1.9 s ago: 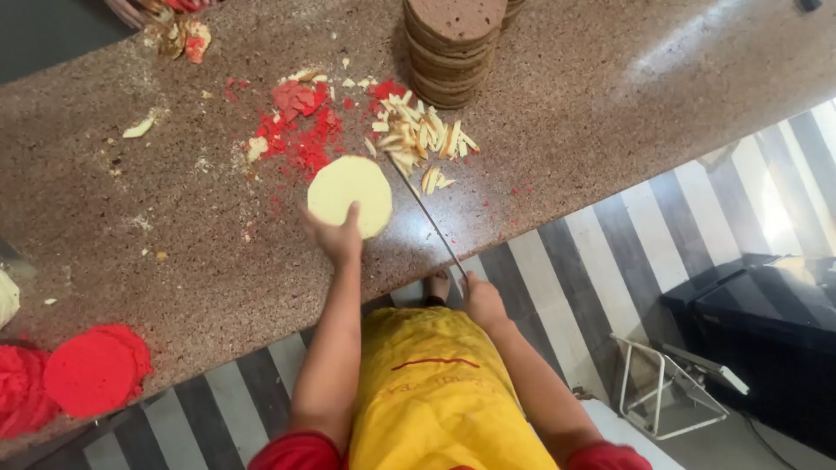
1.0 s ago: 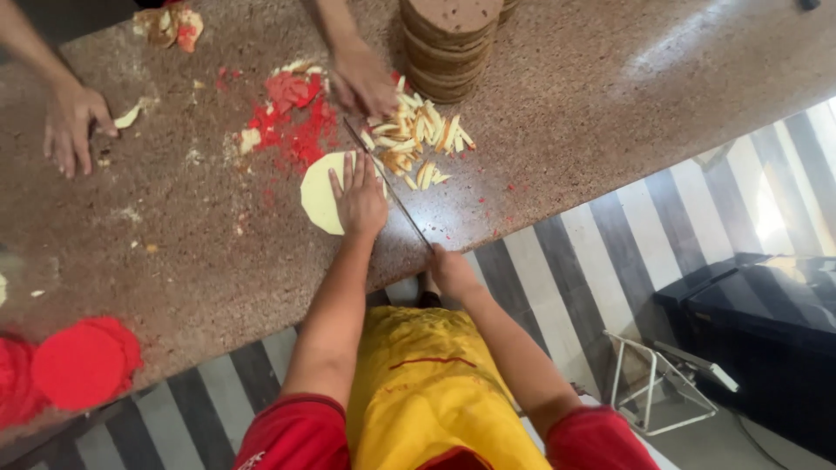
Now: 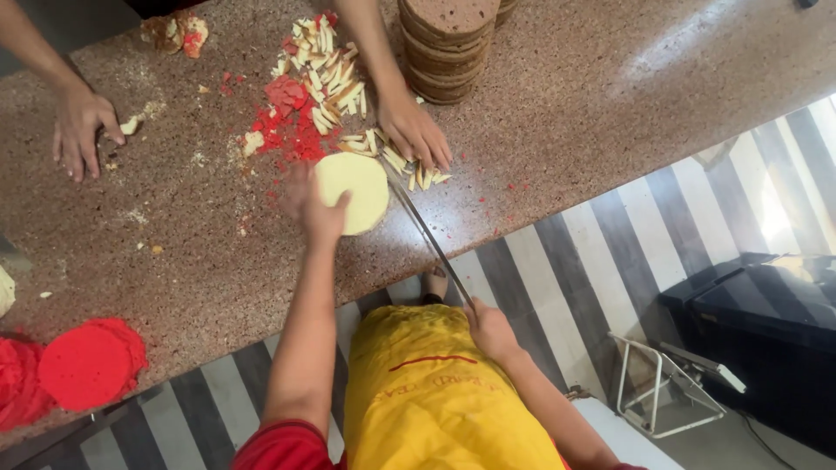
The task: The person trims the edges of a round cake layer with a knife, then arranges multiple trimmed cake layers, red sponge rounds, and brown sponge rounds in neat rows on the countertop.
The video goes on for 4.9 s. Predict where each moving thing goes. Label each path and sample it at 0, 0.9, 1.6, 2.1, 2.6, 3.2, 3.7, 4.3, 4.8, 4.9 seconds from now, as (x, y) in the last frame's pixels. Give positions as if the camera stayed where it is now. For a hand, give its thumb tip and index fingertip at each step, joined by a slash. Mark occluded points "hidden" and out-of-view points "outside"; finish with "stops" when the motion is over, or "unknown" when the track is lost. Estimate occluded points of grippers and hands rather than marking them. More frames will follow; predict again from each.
long knife: (432, 244) (400, 207) (426, 239) (418, 233) (415, 228) (426, 234) (412, 228) (414, 234) (400, 213) (387, 191)
left hand: (347, 194)/(308, 161) (380, 179)/(368, 156) (350, 206)/(297, 197) (382, 174)/(368, 149) (380, 178)/(366, 151) (346, 211)/(332, 208) (376, 182)/(362, 155) stops
right hand: (465, 309)/(469, 307) (436, 282)/(440, 281) (460, 289)/(465, 287) (451, 298)/(456, 296) (440, 277)/(440, 271) (452, 282)/(457, 281) (443, 292)/(448, 290) (445, 306)/(452, 308) (427, 279)/(429, 274) (417, 265)/(422, 259)

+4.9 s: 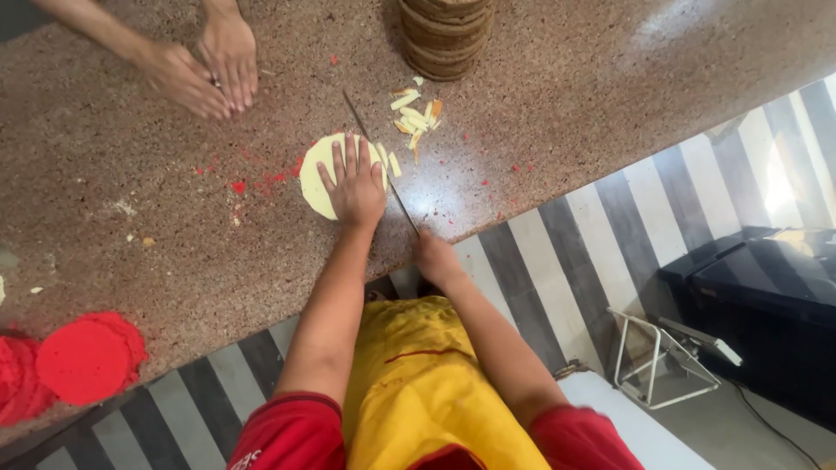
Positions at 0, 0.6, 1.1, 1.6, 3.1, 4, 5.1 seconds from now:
long knife: (387, 175) (428, 231) (417, 212) (389, 173) (401, 192) (422, 212) (426, 213)
left hand: (378, 163)/(363, 138) (346, 184)/(292, 155) (378, 154)/(365, 129) (377, 158)/(362, 133) (379, 156)/(363, 130) (383, 155)/(362, 128) (357, 187)/(317, 186)
right hand: (419, 251)/(424, 245) (462, 298)/(466, 291) (451, 284)/(456, 284) (420, 241)/(426, 238) (433, 260)/(438, 252) (455, 280)/(461, 282) (459, 270)/(464, 269)

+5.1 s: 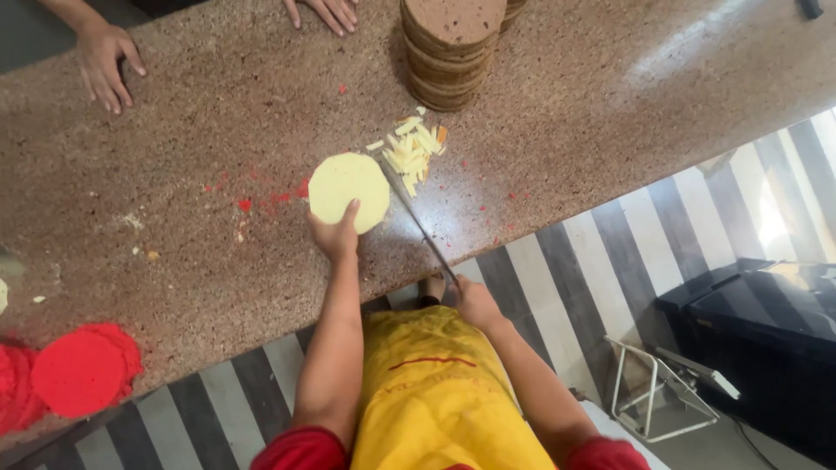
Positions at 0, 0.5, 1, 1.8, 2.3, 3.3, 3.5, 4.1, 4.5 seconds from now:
long knife: (423, 228) (413, 224) (410, 226) (430, 242) (412, 227) (426, 252) (419, 230) (409, 223) (414, 224)
left hand: (357, 201)/(317, 199) (384, 172)/(369, 147) (381, 177)/(370, 152) (344, 197)/(310, 165) (380, 172)/(366, 147) (347, 198)/(299, 174) (378, 177)/(360, 146) (382, 180)/(369, 154) (382, 178)/(368, 152)
right hand: (454, 285)/(459, 284) (445, 296)/(450, 298) (435, 291)/(436, 279) (460, 317)/(466, 315) (442, 296)/(447, 294) (458, 323)/(462, 321) (452, 303)/(455, 300) (437, 288)/(441, 282) (448, 296)/(452, 293)

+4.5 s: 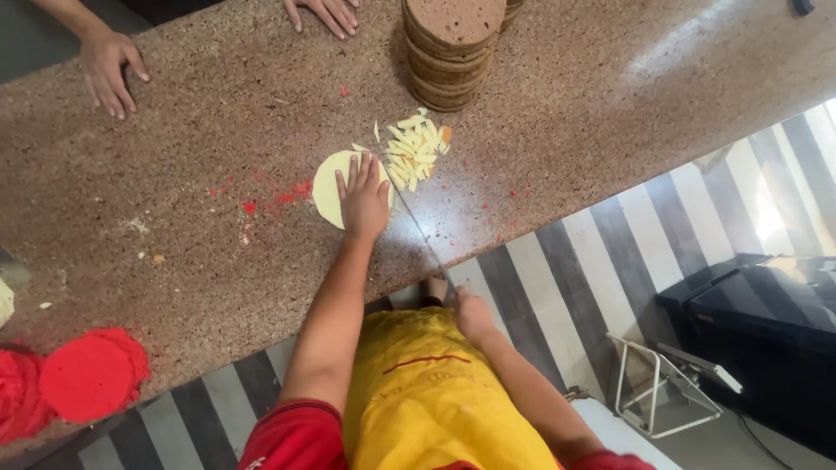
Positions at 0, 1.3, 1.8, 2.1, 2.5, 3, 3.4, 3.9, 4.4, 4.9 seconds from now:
long knife: (418, 227) (414, 223) (423, 222) (434, 233) (417, 229) (400, 194) (426, 225) (422, 227) (421, 234) (430, 235)
left hand: (387, 181)/(372, 156) (388, 181)/(376, 155) (360, 202)/(295, 201) (368, 193)/(338, 158) (389, 179)/(376, 157) (389, 182)/(376, 157) (366, 206)/(311, 205) (393, 183)/(381, 161) (396, 187)/(384, 165) (367, 209)/(330, 206)
right hand: (453, 298)/(457, 295) (442, 282)/(441, 270) (458, 286)/(462, 284) (461, 306)/(465, 303) (449, 304)/(454, 303) (433, 264)/(433, 261) (457, 289)/(460, 290) (455, 301)/(458, 301) (449, 298)/(452, 294) (458, 295)/(460, 295)

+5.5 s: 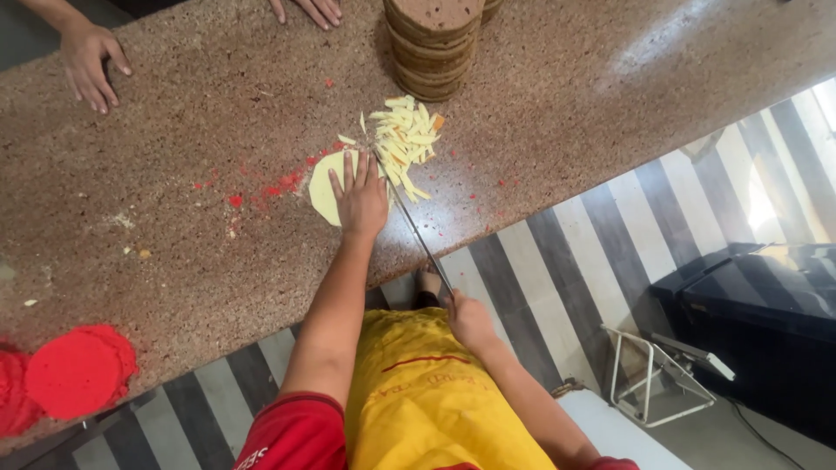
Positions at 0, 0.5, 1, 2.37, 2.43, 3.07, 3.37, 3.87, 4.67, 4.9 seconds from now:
long knife: (414, 227) (400, 205) (430, 239) (488, 288) (487, 287) (428, 107) (372, 125) (377, 148) (316, 269) (264, 193)
pile of pale cake trimmings: (405, 137) (405, 137) (405, 137) (405, 137) (405, 137) (405, 137) (378, 168) (351, 163) (200, 140) (201, 141)
left hand: (383, 178)/(371, 156) (383, 180)/(369, 156) (349, 196)/(341, 185) outside outside (277, 210)/(230, 197) (440, 218)/(433, 184) (344, 193)/(338, 162) (163, 230)/(138, 240) (97, 183)/(84, 170)
right hand: (445, 300)/(452, 300) (430, 270)/(434, 268) (445, 270)/(450, 279) (503, 353)/(509, 355) (502, 348)/(508, 348) (478, 135)/(477, 125) (448, 171)/(440, 161) (376, 222)/(380, 210) (377, 249)/(360, 241) (314, 171)/(300, 163)

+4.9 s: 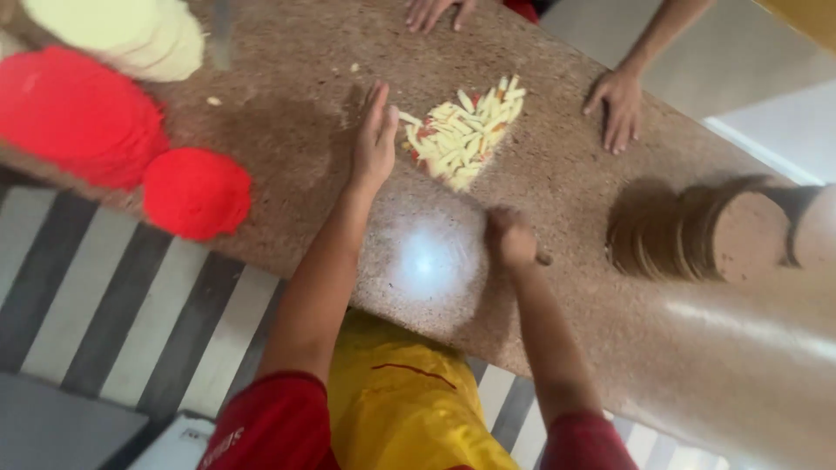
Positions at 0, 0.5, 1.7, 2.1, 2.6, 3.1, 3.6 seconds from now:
long knife: (444, 198) (387, 165) hidden hidden hidden hidden hidden
stack of trimmed pale cake layers: (124, 29) (124, 29) (124, 29) (157, 36) outside (447, 362) outside
pile of pale cake trimmings: (461, 134) (478, 106) (478, 106) (478, 106) (478, 106) (478, 106) hidden
left hand: (394, 107)/(385, 81) (239, 367)/(239, 360) outside outside outside (464, 382)/(491, 333) outside
right hand: (495, 224)/(493, 210) (425, 208)/(419, 203) (249, 75)/(252, 91) (219, 39)/(199, 47) (196, 12)/(182, 1) (493, 413)/(486, 373) outside

